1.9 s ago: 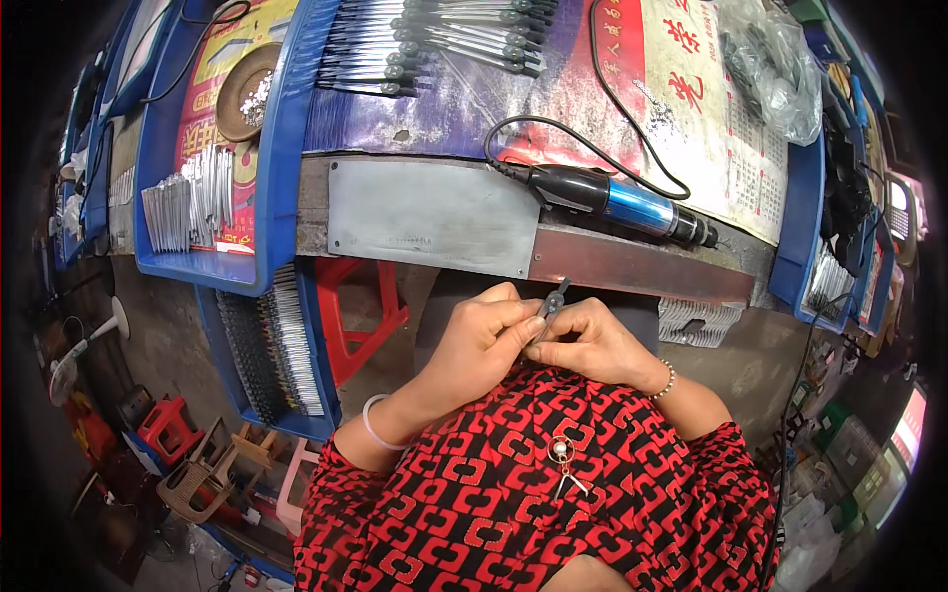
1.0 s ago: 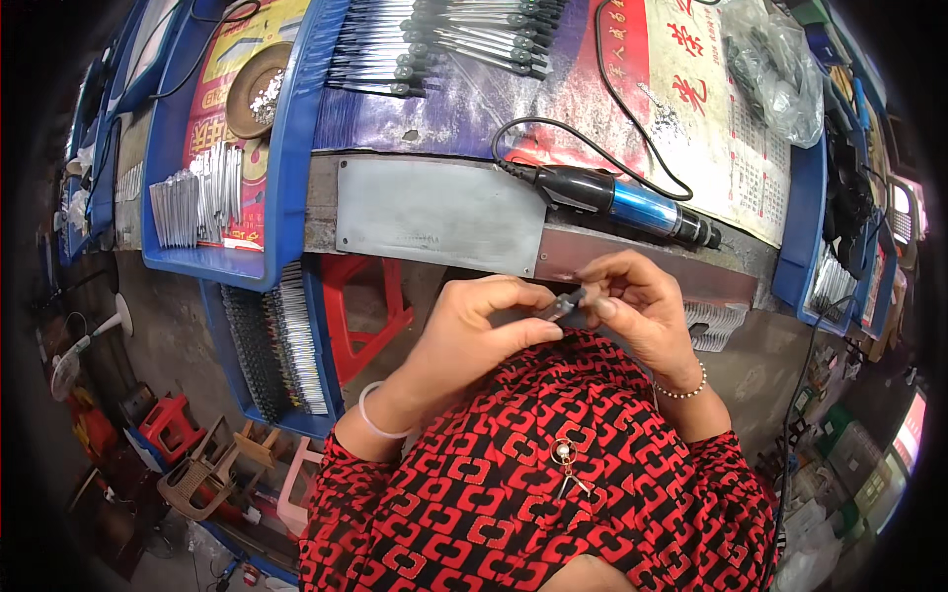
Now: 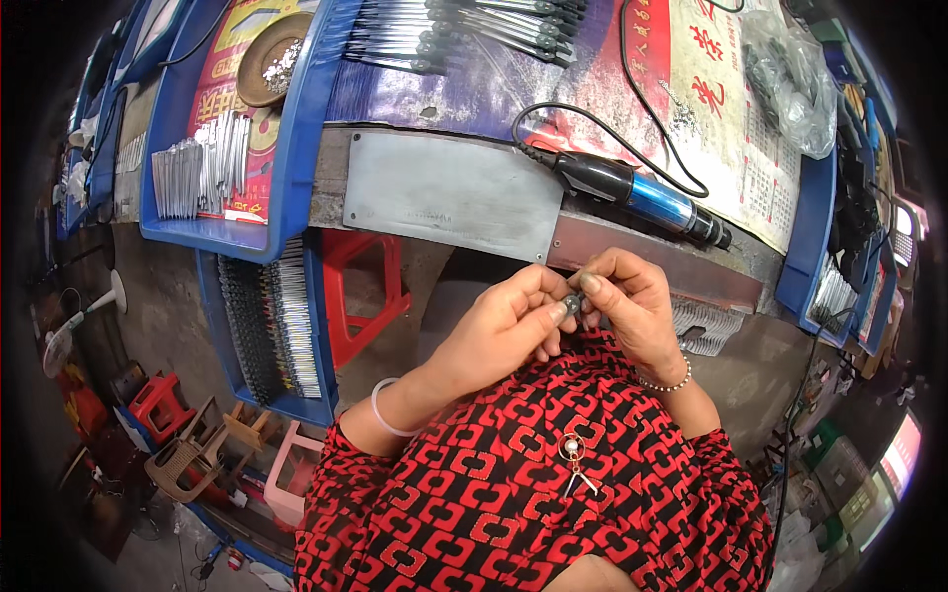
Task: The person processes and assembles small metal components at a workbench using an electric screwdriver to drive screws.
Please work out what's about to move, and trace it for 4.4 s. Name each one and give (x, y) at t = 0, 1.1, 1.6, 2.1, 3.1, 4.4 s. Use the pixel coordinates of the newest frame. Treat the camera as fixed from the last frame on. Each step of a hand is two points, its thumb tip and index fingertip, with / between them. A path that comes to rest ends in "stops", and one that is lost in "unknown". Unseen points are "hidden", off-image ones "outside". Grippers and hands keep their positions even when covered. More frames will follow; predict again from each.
metal drawing compass with dark head: (572, 305) (547, 299) (543, 306) (525, 305) (568, 282) (584, 281)
blue and black electric screwdriver: (641, 192) (641, 192) (641, 192) (641, 192) (648, 187) (672, 376)
left hand: (567, 309)/(572, 307) (540, 308)/(552, 292) (532, 317)/(545, 307) (516, 302)/(547, 301) (566, 295)/(582, 306) (589, 287)/(587, 317)
right hand: (587, 280)/(577, 284) (535, 330)/(540, 343) (530, 343)/(530, 350) (533, 329)/(535, 344) (644, 214)/(655, 156) (615, 419)/(692, 366)

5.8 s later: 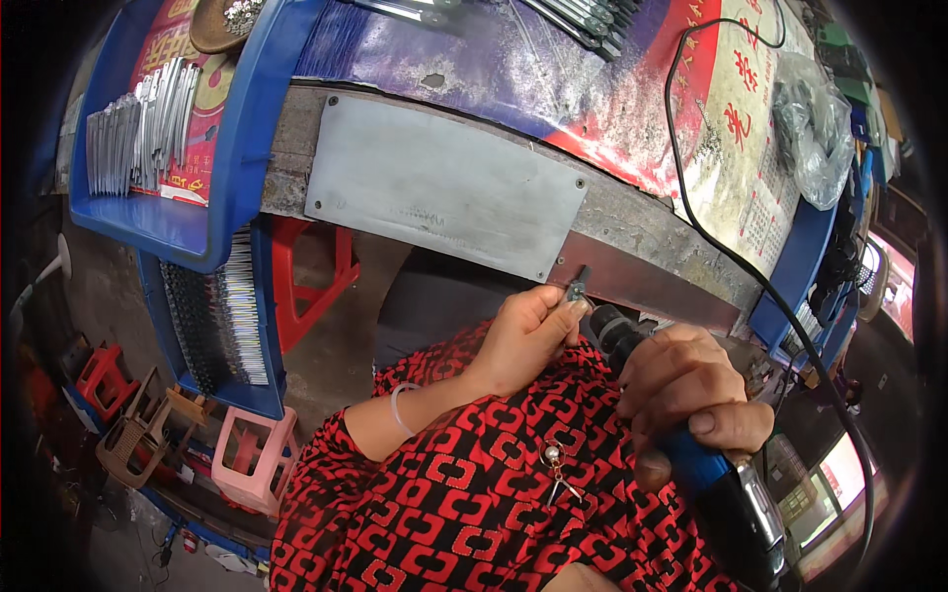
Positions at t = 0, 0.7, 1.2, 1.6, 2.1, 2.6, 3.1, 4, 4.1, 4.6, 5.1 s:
metal drawing compass with dark head: (573, 293) (597, 316) (575, 295) (558, 311) (543, 322) (537, 319) (534, 327) (508, 319) (497, 315) (507, 311) (524, 331)
blue and black electric screwdriver: (690, 441) (665, 210) stops
left hand: (581, 304)/(580, 329) (572, 332)/(579, 299) (562, 310)/(576, 294) (545, 321)/(557, 306) (534, 329)/(546, 310) (529, 324)/(538, 317) (521, 337)/(523, 326) (502, 335)/(530, 324) (487, 328)/(514, 317) (497, 344)/(498, 319) (516, 330)/(512, 333)
right hand: (634, 478)/(712, 427) (633, 225)/(672, 172) (548, 343)/(560, 348) (532, 350)/(539, 361) (531, 363)/(536, 373) (526, 360)/(523, 366) (515, 362)/(512, 369) (506, 351)/(499, 354) (504, 348)/(500, 353) (545, 308)/(531, 292) (534, 324)/(523, 316)

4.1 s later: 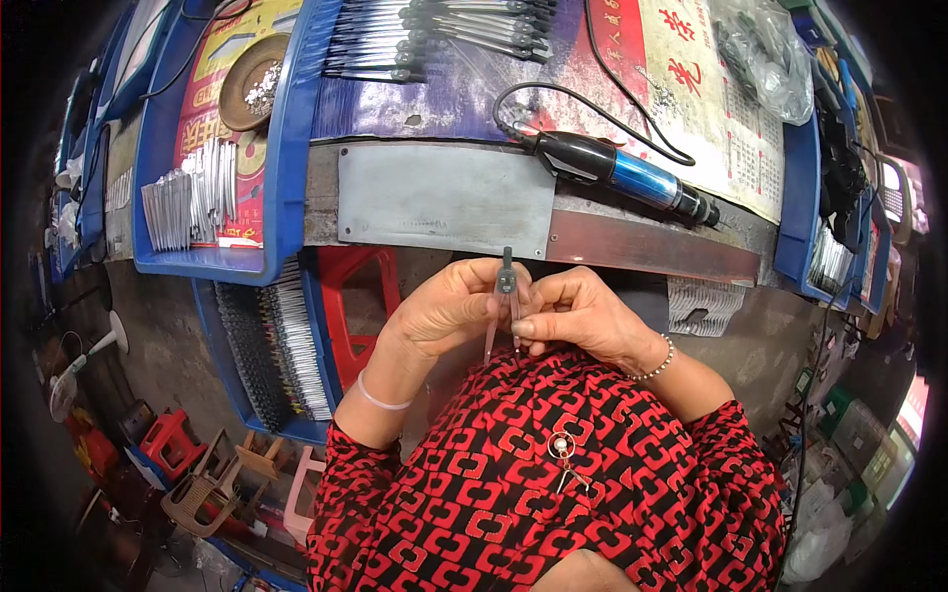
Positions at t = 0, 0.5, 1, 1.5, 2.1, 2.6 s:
metal drawing compass with dark head: (505, 297) (513, 293) (534, 310) (537, 315) (531, 317) (541, 302)
left hand: (491, 305)/(520, 297) (510, 324)/(508, 303) (526, 310)/(527, 316) (530, 316)/(534, 317) (529, 321)/(537, 313) (534, 305)/(533, 311)
right hand: (518, 328)/(519, 336) (542, 281)/(531, 273) (539, 300)/(531, 297) (543, 299)/(536, 297) (541, 304)/(535, 298) (551, 291)/(536, 284)

